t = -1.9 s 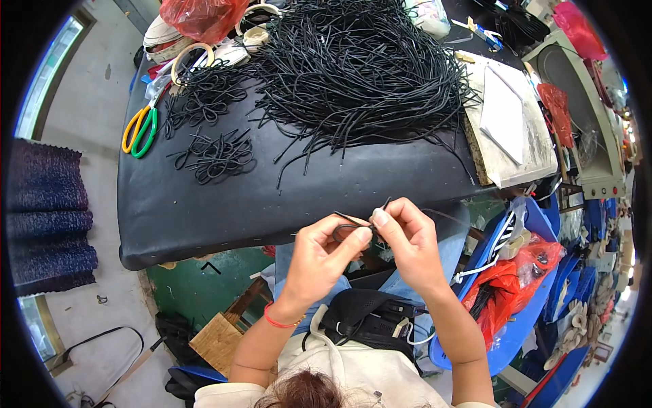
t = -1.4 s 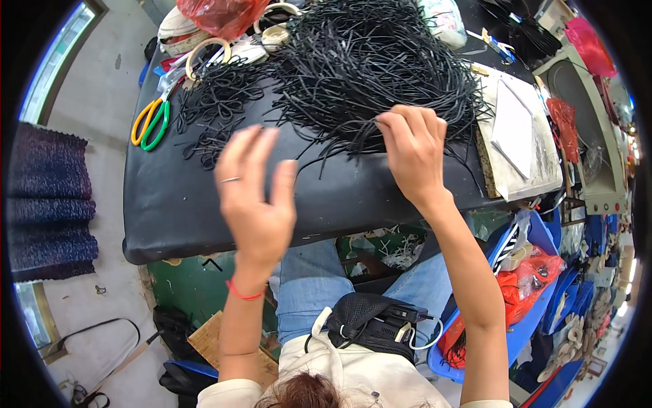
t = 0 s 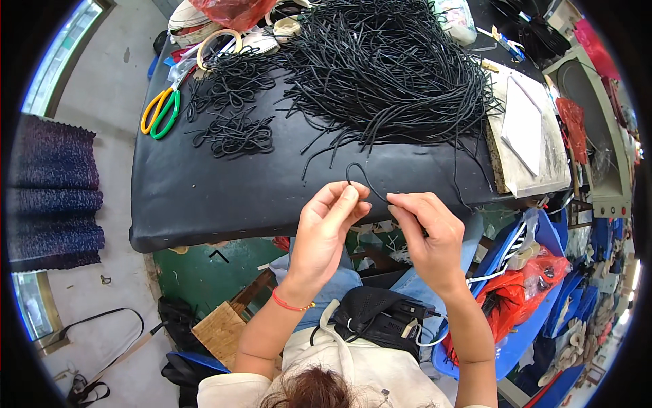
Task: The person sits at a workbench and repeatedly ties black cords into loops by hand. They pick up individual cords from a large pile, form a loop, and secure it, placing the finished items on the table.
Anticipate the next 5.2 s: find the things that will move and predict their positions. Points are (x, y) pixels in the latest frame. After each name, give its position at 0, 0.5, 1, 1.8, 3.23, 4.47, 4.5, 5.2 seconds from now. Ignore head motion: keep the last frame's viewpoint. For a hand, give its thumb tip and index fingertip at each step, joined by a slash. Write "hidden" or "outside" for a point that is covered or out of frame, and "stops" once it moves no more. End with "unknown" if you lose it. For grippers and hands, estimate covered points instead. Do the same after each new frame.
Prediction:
black cord: (367, 182) (362, 200) (375, 207) (382, 216) (390, 237) (387, 224) (387, 224) (384, 232)
left hand: (350, 191)/(361, 189) (356, 194)/(368, 193) (372, 215)/(380, 215) (373, 225)/(380, 210) (384, 250)/(383, 238) (378, 228)/(381, 229) (379, 228)/(381, 229) (379, 225)/(388, 223)
right hand: (396, 211)/(395, 197) (399, 215)/(400, 199) (391, 223)/(388, 208) (398, 234)/(392, 221) (400, 209)/(393, 221) (395, 236)/(389, 227) (395, 237)/(389, 228) (405, 218)/(401, 207)

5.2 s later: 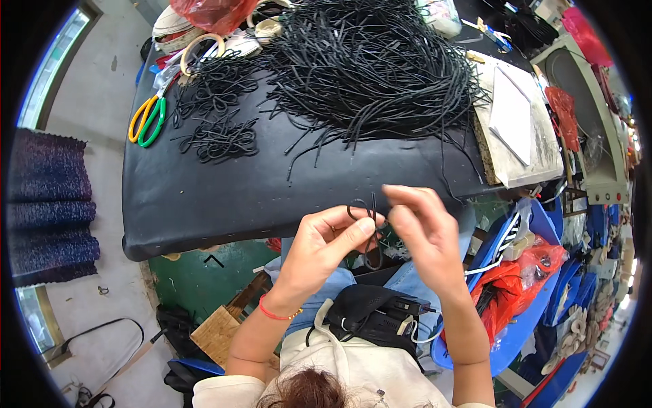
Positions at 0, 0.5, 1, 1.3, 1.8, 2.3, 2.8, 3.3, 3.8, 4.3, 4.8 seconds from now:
black cord: (371, 230) (383, 241) (371, 212) (382, 227) (378, 219) (383, 219) hidden hidden hidden hidden hidden
black cord: hidden hidden hidden hidden hidden hidden hidden (398, 194) (398, 178) (382, 207) (342, 199)
left hand: (365, 222)/(375, 220) (374, 240)/(378, 244) (361, 214)/(366, 208) (373, 232)/(377, 228) (368, 227)/(366, 227) (376, 228)/(381, 217) (236, 156)/(232, 150) (368, 213)/(381, 205) (373, 219)/(384, 219) (346, 234)/(358, 234) (339, 207)/(350, 199)
right hand: (392, 214)/(387, 202) (394, 198)/(380, 225) (405, 210)/(381, 215) (391, 212)/(388, 222) (377, 223)/(377, 218) (391, 207)/(387, 212) (442, 151)/(450, 145) (409, 175)/(408, 173) (405, 191)/(413, 193) (412, 190)/(417, 182) (366, 219)/(358, 202)

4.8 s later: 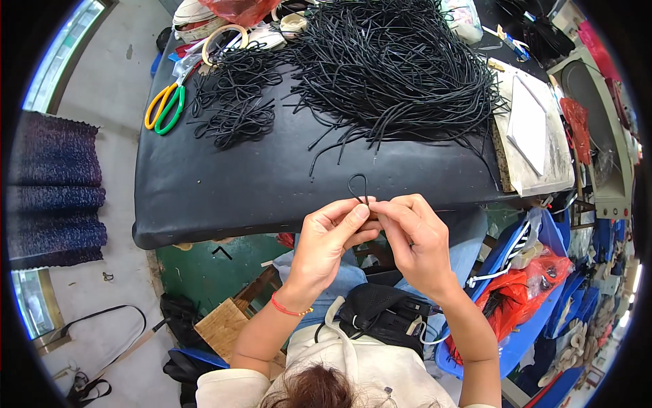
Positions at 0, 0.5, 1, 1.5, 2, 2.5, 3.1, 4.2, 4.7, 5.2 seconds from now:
black cord: (365, 198) (375, 207) (389, 234) (378, 211) (383, 212) (378, 214) (397, 229) (394, 221) (394, 223) (409, 213)
left hand: (361, 205)/(371, 198) (365, 212)/(373, 206) (377, 241)/(382, 232) (370, 219)/(377, 204) (375, 219)/(373, 204) (380, 235)/(370, 202) (389, 240)/(388, 228) (388, 227)/(389, 225) (391, 230)/(391, 230) (400, 232)/(393, 206)
right hand: (387, 218)/(380, 201) (392, 219)/(392, 205) (410, 223)/(407, 213) (387, 241)/(376, 228) (388, 230)/(391, 230) (385, 225)/(393, 216) (414, 200)/(404, 219) (402, 225)/(399, 223) (405, 211)/(397, 215) (423, 192)/(409, 210)

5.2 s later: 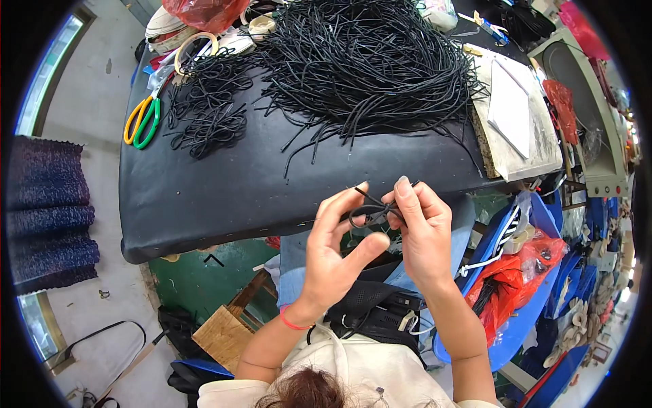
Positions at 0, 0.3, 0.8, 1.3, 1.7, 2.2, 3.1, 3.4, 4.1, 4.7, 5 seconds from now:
black cord: (385, 208) (375, 198) (387, 223) (387, 209) (377, 207) (227, 151) stops
black cord: hidden hidden hidden hidden hidden (378, 104) (341, 160) (305, 174) (337, 189) (352, 202) (347, 206)
left hand: (379, 228)/(370, 202) (375, 200)/(387, 198) (379, 219)/(388, 223) (377, 212)/(380, 208) (373, 213)/(371, 211) (226, 142)/(202, 134) (293, 188)/(305, 187) (307, 186)/(316, 180) (326, 191)/(338, 187) (340, 212)/(350, 196) (339, 207)/(347, 192)
right hand: (400, 185)/(387, 205) (406, 190)/(398, 183) (397, 184)/(376, 203) (396, 203)/(391, 205) (385, 215)/(381, 212) (392, 114)/(384, 99) (386, 153)/(386, 140) (340, 175)/(334, 161) (354, 195)/(354, 184) (369, 205)/(369, 196) (362, 234)/(346, 220)

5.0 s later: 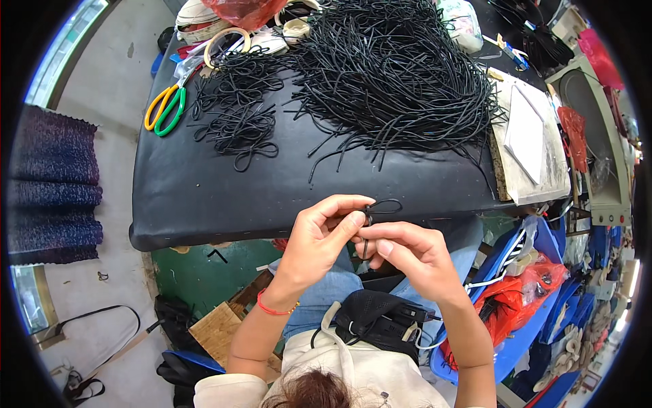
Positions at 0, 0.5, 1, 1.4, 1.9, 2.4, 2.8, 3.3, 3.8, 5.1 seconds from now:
black cord: (369, 216) (375, 211) (389, 231) (387, 234) (393, 238) (391, 215) (387, 222) (379, 217) (396, 217) (395, 214)
left hand: (361, 216)/(369, 202) (370, 220)/(364, 204) (382, 243)/(381, 219) (381, 245)/(379, 235) (384, 249)/(385, 242) (398, 231)/(391, 202) (391, 229)/(397, 226) (382, 224)/(386, 217) (390, 221)/(389, 220) (387, 218)/(390, 218)
right hand: (381, 244)/(367, 229) (377, 218)/(387, 218) (391, 205)/(391, 211) (408, 201)/(397, 218) (400, 210)/(399, 229) (409, 186)/(402, 208) (398, 201)/(387, 214) (407, 189)/(396, 194) (405, 228)/(398, 220) (411, 198)/(408, 217)

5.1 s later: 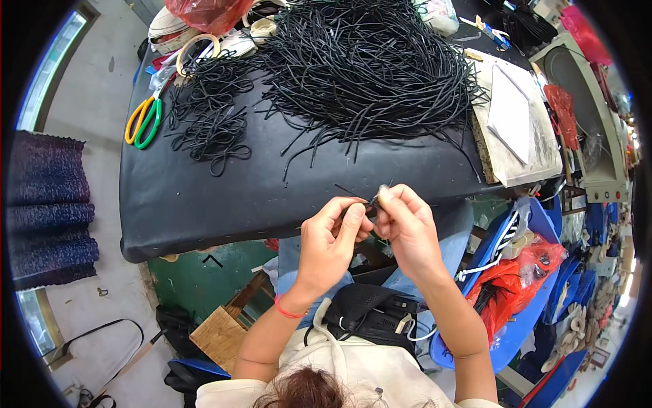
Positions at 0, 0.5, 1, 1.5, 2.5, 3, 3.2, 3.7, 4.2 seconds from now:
black cord: (371, 206) (295, 202) (211, 146) stops
black cord: hidden hidden (377, 173) (383, 175) (343, 202) (365, 215) (363, 208) (361, 205) (364, 198)
left hand: (364, 210)/(369, 210) (294, 183)/(292, 184) (352, 179)/(357, 158) (356, 215)/(363, 215) (334, 198)/(346, 199) (351, 225)/(357, 218) (349, 221)/(358, 206) (350, 213)/(356, 197) (357, 211)/(351, 192)
right hand: (387, 188)/(386, 208) (382, 175)/(383, 175) (392, 174)/(388, 165) (416, 166)/(422, 159) (374, 213)/(369, 197) (384, 225)/(375, 214) (380, 207)/(379, 199) (369, 230)/(361, 221) (362, 208)/(374, 211)

